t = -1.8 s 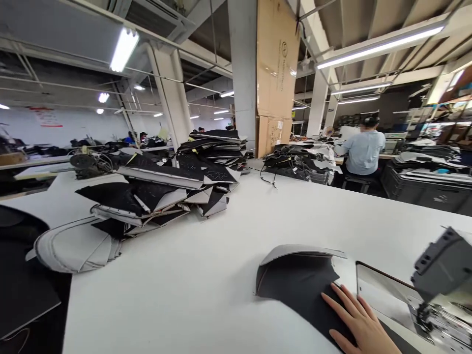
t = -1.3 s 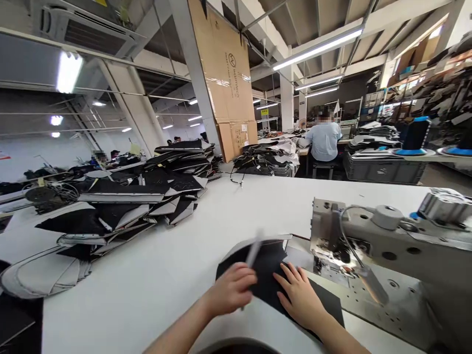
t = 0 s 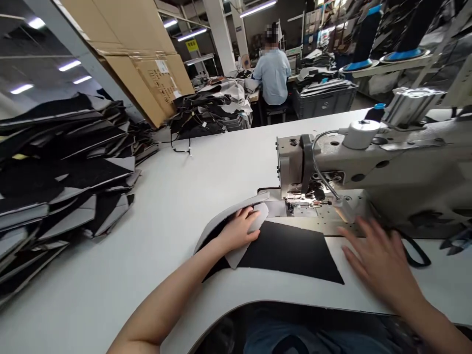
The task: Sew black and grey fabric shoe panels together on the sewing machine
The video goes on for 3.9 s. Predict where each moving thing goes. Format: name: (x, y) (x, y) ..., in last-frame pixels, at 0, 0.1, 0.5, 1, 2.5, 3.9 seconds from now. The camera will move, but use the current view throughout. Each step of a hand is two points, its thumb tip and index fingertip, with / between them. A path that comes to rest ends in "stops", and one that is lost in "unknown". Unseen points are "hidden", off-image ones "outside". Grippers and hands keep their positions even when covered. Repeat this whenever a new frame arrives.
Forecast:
large black fabric panel: (273, 250) (273, 249) (279, 242) (273, 243) (292, 249) (284, 248)
narrow grey fabric piece: (247, 236) (244, 242) (251, 242) (246, 240) (286, 214) (283, 210)
black-handled scissors: (407, 246) (408, 247) (376, 216) (368, 209) stops
left hand: (257, 232)/(260, 213) (258, 230)/(260, 213) (263, 228)/(260, 211) (254, 230)/(265, 216) (273, 223)/(291, 214) (274, 219)/(291, 213)
right hand: (342, 248)/(335, 232) (364, 251)/(358, 234) (356, 224)/(346, 215) (316, 248)/(300, 236) (318, 245)/(298, 246) (316, 246)/(296, 243)

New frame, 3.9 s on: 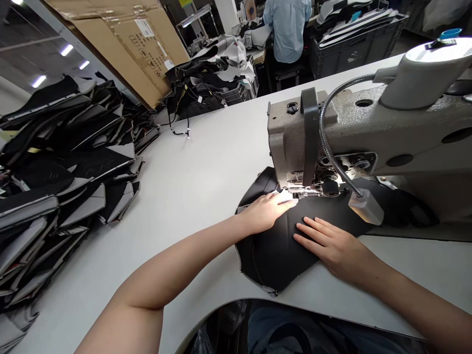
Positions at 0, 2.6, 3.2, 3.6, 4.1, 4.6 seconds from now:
large black fabric panel: (284, 244) (284, 222) (266, 202) (267, 192) (268, 184) hidden
narrow grey fabric piece: (285, 199) (280, 199) (285, 201) (286, 200) (290, 207) hidden
left hand: (273, 209)/(295, 202) (277, 214)/(293, 200) (286, 225)/(294, 197) (284, 226)/(295, 198) (279, 213)/(283, 219) unknown

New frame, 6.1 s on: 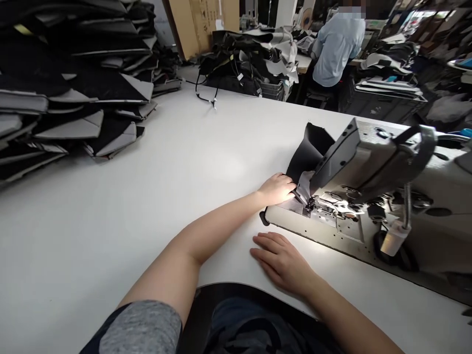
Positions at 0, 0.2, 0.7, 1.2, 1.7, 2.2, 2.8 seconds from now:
large black fabric panel: (306, 157) (308, 159) (282, 198) (286, 175) (283, 164) (257, 138) (244, 228)
narrow grey fabric piece: (301, 189) (305, 188) (303, 215) (287, 203) (281, 192) (270, 170) (266, 244)
left hand: (292, 193)/(293, 189) (289, 185)/(292, 188) (255, 249)/(257, 254) (300, 177)/(294, 166) (292, 185)/(299, 176) (268, 148)/(270, 148) (252, 221)/(255, 202)
right hand: (263, 258)/(251, 253) (265, 256)/(253, 251) (280, 244)/(270, 228) (263, 232)/(248, 211) (264, 216)/(250, 204) (265, 201)/(258, 192) (278, 215)/(269, 218)

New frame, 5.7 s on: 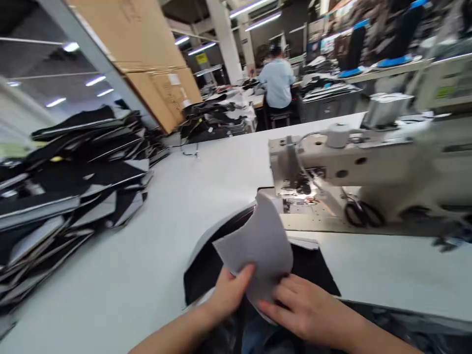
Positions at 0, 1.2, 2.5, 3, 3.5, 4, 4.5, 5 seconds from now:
large black fabric panel: (221, 270) (297, 266) (299, 269) (299, 271) (291, 258) (290, 255) (288, 247) (287, 237)
narrow grey fabric piece: (304, 243) (353, 230) (358, 228) (361, 233) (355, 225) (355, 227) (349, 223) (339, 239)
rounded grey fabric piece: (258, 246) (263, 225) (265, 216) (264, 216) (263, 207) (261, 203) (259, 199) (258, 186)
left hand: (248, 262)/(253, 258) (270, 244)/(279, 216) (277, 232)/(287, 216) (275, 235)/(288, 222) (275, 218)/(286, 211) (274, 216)/(287, 211) (279, 215)/(287, 212) (283, 207)/(289, 207)
right hand: (277, 312)/(267, 307) (302, 244)/(295, 240) (306, 236)/(305, 239) (308, 240)/(301, 240) (305, 231)/(296, 229) (305, 232)/(297, 231) (306, 229)/(295, 225) (302, 226)/(290, 220)

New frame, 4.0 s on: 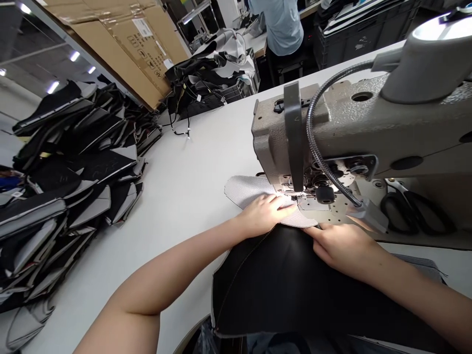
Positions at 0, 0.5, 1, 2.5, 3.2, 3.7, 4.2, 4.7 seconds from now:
large black fabric panel: (295, 280) (292, 270) (293, 254) (275, 250) (269, 244) (267, 239) stops
narrow grey fabric piece: (420, 269) (410, 265) (387, 291) (326, 289) (308, 280) (301, 276) (293, 268) (286, 273)
rounded grey fabric piece: (260, 197) (256, 192) (254, 175) (256, 164) (259, 158) (262, 153) (266, 151) (270, 151)
left hand: (277, 213)/(295, 206) (283, 213)/(294, 207) (288, 204)/(297, 202) (289, 207)/(292, 208) (288, 204)/(293, 206) (288, 201)/(292, 204) (287, 195)/(292, 196) (285, 196)/(291, 200)
right hand: (319, 238)/(308, 233) (320, 235)/(305, 226) (315, 231)/(299, 220) (311, 236)/(292, 228) (300, 234)/(285, 221) (297, 231)/(284, 218) (295, 227)/(283, 213) (301, 229)/(284, 214)

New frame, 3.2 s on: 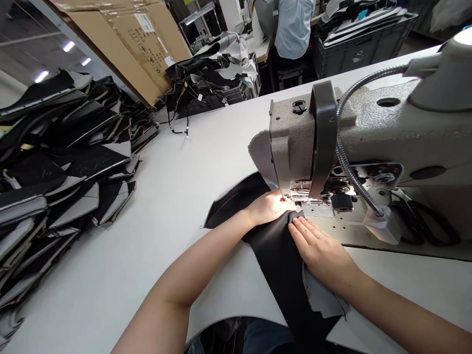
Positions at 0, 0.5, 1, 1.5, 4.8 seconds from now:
large black fabric panel: (274, 251) (272, 246) (271, 242) (274, 243) (240, 329)
narrow grey fabric piece: (323, 293) (316, 289) (310, 278) (310, 281) hidden
rounded grey fabric piece: (264, 160) (267, 156) (272, 153) (275, 154) (233, 228)
left hand: (292, 209)/(296, 211) (292, 206)/(296, 209) (291, 199)/(296, 201) (289, 201)/(294, 205) (272, 299)/(282, 253)
right hand: (305, 241)/(290, 227) (302, 238)/(288, 223) (300, 233)/(287, 218) (306, 236)/(288, 219) (297, 289)/(280, 277)

